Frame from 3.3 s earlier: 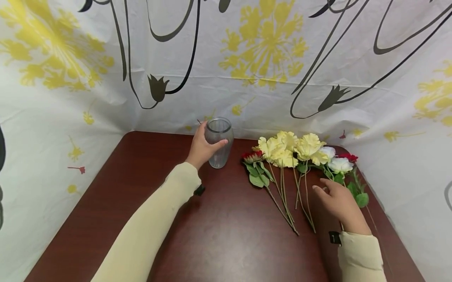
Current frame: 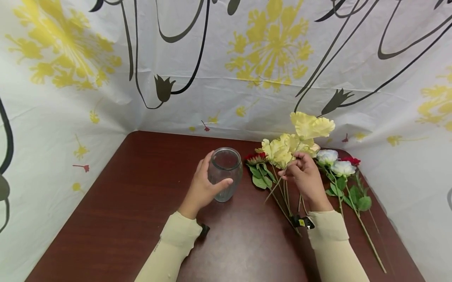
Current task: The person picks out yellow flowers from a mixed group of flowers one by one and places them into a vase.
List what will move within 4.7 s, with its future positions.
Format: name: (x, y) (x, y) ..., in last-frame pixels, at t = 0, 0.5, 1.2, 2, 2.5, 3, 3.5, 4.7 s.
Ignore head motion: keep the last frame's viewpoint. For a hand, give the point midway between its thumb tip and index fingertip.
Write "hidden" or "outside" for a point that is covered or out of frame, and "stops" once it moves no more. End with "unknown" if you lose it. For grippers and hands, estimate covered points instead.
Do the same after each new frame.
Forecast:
yellow flower: (309, 128) (334, 128) (369, 118) (309, 130) (282, 127) (266, 129) stops
yellow flower: (289, 143) (289, 143) (289, 143) (289, 143) (289, 143) (289, 143) (289, 143) (298, 138)
right hand: (294, 158) (301, 156) (315, 138) (265, 144) (250, 153) (268, 166) (290, 165) (298, 154)

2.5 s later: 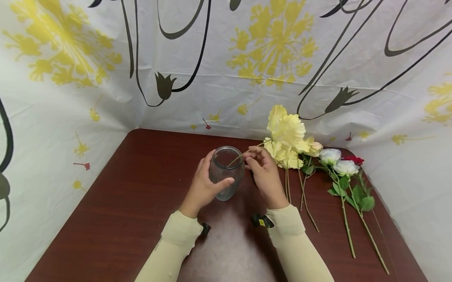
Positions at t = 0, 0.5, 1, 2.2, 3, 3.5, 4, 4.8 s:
yellow flower: (285, 129) (268, 131) stops
yellow flower: (292, 142) (292, 142) (292, 142) (301, 138) (323, 120) (362, 118) (376, 121) (307, 126)
right hand: (252, 152) (270, 165) (292, 164) (300, 153) (302, 146) (316, 141) (318, 137) (270, 141)

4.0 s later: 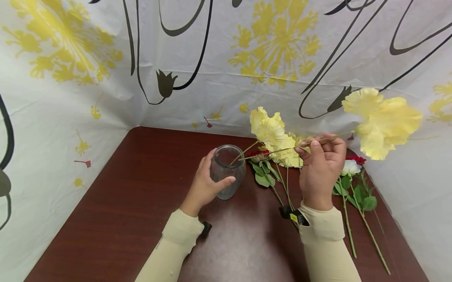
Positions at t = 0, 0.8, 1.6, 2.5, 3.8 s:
yellow flower: (381, 122) (311, 126) (278, 125) (245, 127) (245, 127)
right hand: (322, 137) (273, 140) (250, 147) unknown

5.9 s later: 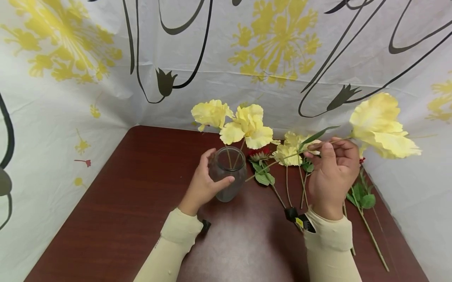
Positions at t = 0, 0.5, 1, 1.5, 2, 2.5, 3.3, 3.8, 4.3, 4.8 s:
yellow flower with a green leaf: (380, 128) (375, 128) (318, 124) (282, 123) (266, 136) (269, 139) stops
yellow flower: (287, 154) (287, 154) (287, 154) (287, 154) (287, 154) (288, 155) (290, 156) (290, 154) (301, 136) (338, 120)
right hand: (332, 141) (326, 134) (286, 137) (262, 142) (259, 155) (286, 161) (292, 174) (292, 171) (297, 155) (319, 140)

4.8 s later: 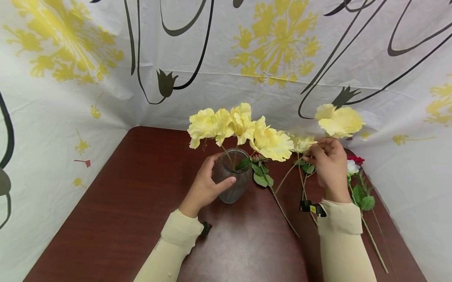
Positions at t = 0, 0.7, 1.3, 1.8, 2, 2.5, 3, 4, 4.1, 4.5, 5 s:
yellow flower: (338, 121) (390, 126) (394, 133) (317, 140) (300, 136) (268, 131) (267, 139) stops
right hand: (319, 142) (342, 139) (335, 138) (288, 144) (274, 144) (255, 148) (254, 150) (298, 162) (300, 163) (302, 166) (301, 169)

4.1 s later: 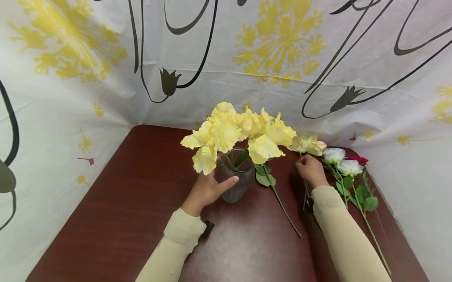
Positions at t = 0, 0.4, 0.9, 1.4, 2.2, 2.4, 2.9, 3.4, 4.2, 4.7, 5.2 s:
yellow flower: (305, 145) (303, 146) (299, 145) (309, 133) (327, 100) (339, 94) (415, 87) (436, 77) (374, 81) (424, 96) (413, 96)
right hand: (303, 163) (305, 166) (304, 169) (305, 160) (309, 138) (313, 135) (342, 127) (357, 118) (312, 127) (344, 127) (332, 129)

